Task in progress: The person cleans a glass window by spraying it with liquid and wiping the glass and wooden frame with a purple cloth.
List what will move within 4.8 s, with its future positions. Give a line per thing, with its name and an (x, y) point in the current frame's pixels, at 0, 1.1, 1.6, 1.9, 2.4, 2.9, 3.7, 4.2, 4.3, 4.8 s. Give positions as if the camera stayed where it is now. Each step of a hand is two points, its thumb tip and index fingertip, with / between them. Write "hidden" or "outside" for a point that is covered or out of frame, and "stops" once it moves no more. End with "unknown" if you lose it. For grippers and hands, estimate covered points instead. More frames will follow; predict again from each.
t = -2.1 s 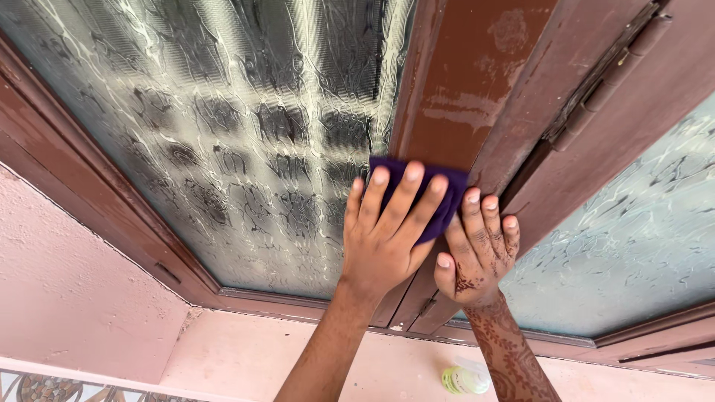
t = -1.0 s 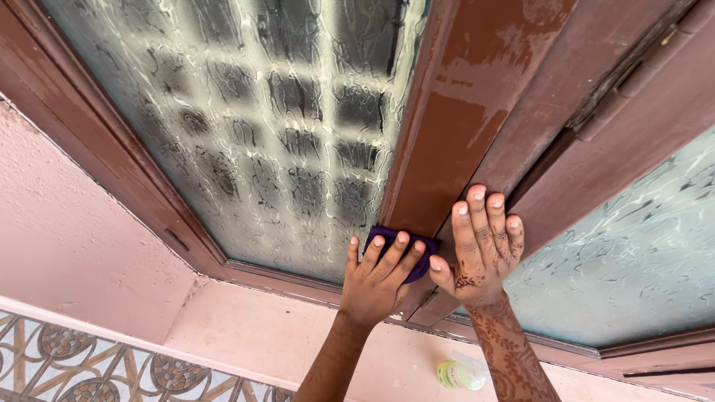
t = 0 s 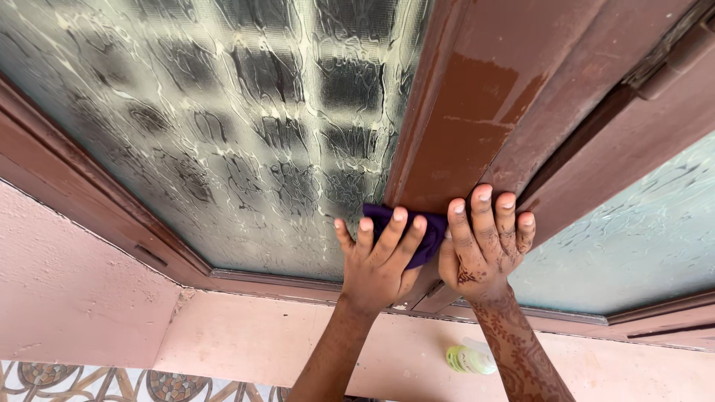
purple cloth: (407, 232) (403, 253) (397, 294) (409, 252) (386, 264) (337, 314) (408, 246) (466, 122) (457, 165) (484, 26)
left hand: (421, 254)/(424, 226) (413, 267)/(427, 247) (385, 301)/(400, 283) (391, 254)/(398, 231) (390, 287)/(410, 271) (359, 336)/(375, 312) (414, 275)/(439, 235) (476, 157)/(462, 91) (468, 180)/(450, 130) (505, 47)/(471, 15)
right hand: (457, 226)/(459, 197) (461, 231)/(452, 204) (453, 233)/(453, 208) (449, 237)/(453, 206) (445, 237)/(452, 209) (450, 233)/(457, 203) (460, 250)/(472, 216) (467, 258)/(477, 223) (467, 260)/(477, 225) (478, 271)/(502, 218)

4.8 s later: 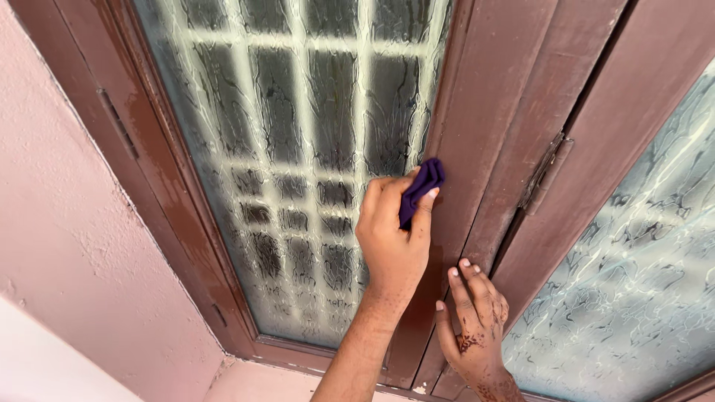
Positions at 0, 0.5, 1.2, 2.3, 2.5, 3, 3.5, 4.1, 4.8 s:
purple cloth: (420, 190) (405, 226) (380, 214) (276, 10) outside outside hidden hidden outside
left hand: (427, 197)/(416, 186) (405, 224)/(402, 207) (387, 223)/(400, 201) (310, 63)/(322, 15) outside outside unknown
right hand: (444, 303)/(454, 269) (442, 221)/(448, 187) (429, 229)/(444, 196) (331, 53)/outside outside outside outside outside outside

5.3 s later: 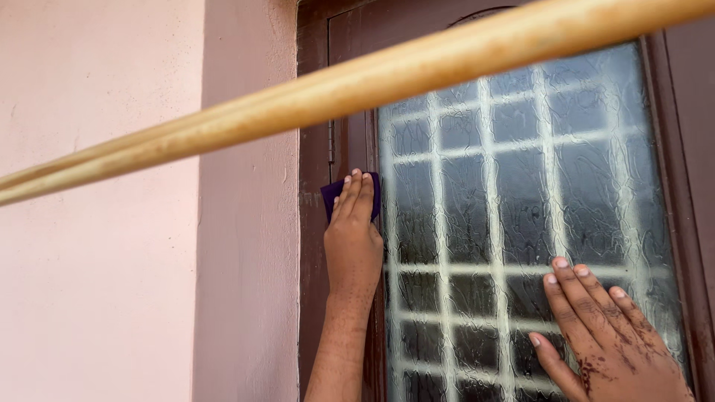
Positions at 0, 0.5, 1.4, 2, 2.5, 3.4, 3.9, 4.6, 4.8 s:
purple cloth: (351, 197) (354, 217) (347, 273) (358, 371) (370, 370) outside (375, 383) outside (380, 358)
left hand: (361, 214)/(366, 178) (365, 231)/(370, 198) (353, 298)/(362, 259) (363, 394)/(376, 353) (375, 401)/(388, 356) outside outside/(391, 370) outside/(395, 393) (389, 382)/(396, 343)
right hand: (544, 345)/(556, 281) (539, 347)/(550, 285) (525, 342)/(539, 281) (515, 339)/(527, 278) (534, 341)/(550, 285) (554, 343)/(567, 289) (559, 350)/(573, 296) (561, 352)/(572, 294) (564, 354)/(576, 298)

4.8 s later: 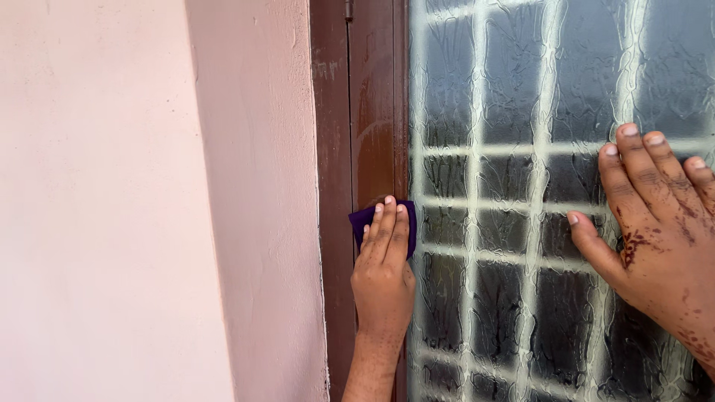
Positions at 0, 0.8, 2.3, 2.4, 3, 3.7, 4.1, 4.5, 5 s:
purple cloth: (383, 228) (373, 265) (379, 399) outside (377, 398) outside outside outside outside
left hand: (393, 250)/(401, 212) (380, 295)/(386, 249) outside/(384, 376) outside/(386, 386) outside/(379, 376) outside/(394, 386) outside outside outside
right hand: (584, 212)/(614, 151) (582, 238)/(614, 174) (562, 331)/(571, 260) (562, 330)/(571, 260) (548, 331)/(555, 262) (548, 336)/(552, 267) (544, 336)/(548, 269) (547, 338)/(549, 267) (544, 343)/(545, 278)

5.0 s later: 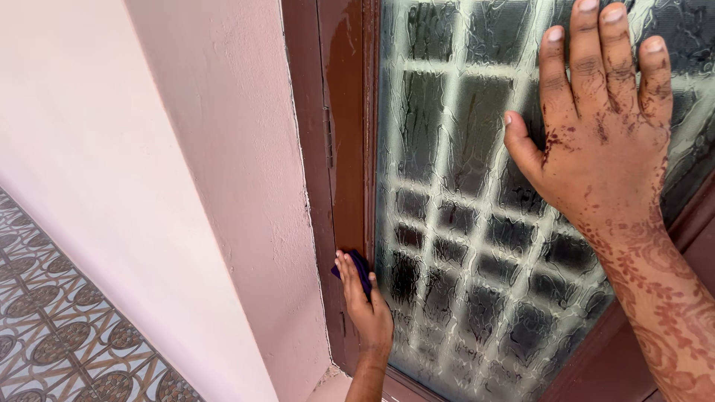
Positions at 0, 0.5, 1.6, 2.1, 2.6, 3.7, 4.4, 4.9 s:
purple cloth: (353, 271) (342, 241) (341, 236) (349, 256) (378, 266) (411, 231) (336, 264) (330, 277)
left hand: (370, 274)/(343, 250) (357, 261)/(337, 224) (351, 254)/(338, 216) (367, 268)/(351, 237) (402, 274)/(374, 247) (355, 262)/(370, 237) (302, 253)/(317, 214) (305, 260)/(322, 219)
right hand: (515, 115)/(552, 32) (513, 117)/(552, 33) (523, 131)/(563, 64) (521, 139)/(564, 71) (516, 147)/(559, 73) (388, 281)/(404, 236) (345, 303)/(326, 288) (339, 311)/(321, 298)

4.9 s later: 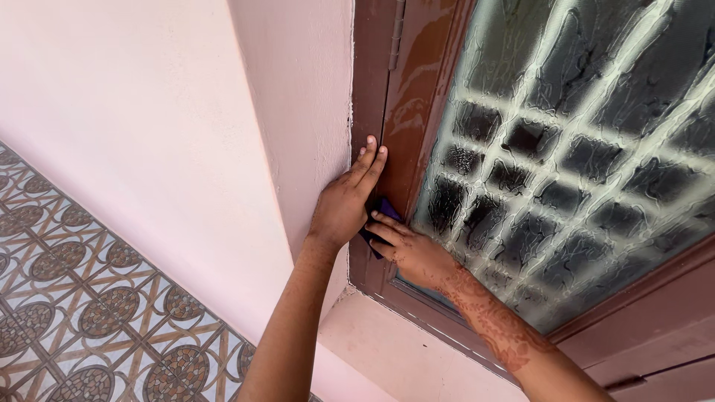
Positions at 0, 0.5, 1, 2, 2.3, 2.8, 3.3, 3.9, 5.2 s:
purple cloth: (383, 217) (472, 290) (507, 340) (512, 332) (537, 344) (682, 364) outside (685, 340) (632, 352)
left hand: (359, 198)/(383, 150) (430, 284)/(443, 279) (489, 308)/(493, 298) (502, 357)/(498, 309) (523, 333)/(515, 319) (650, 347)/(627, 309) outside (659, 324)/(653, 310) (611, 334)/(605, 322)
right hand: (394, 253)/(374, 239) (491, 315)/(484, 282) (519, 350)/(501, 338) (519, 359)/(523, 323) (561, 336)/(549, 324) outside outside (698, 350)/outside (644, 361)/(658, 349)

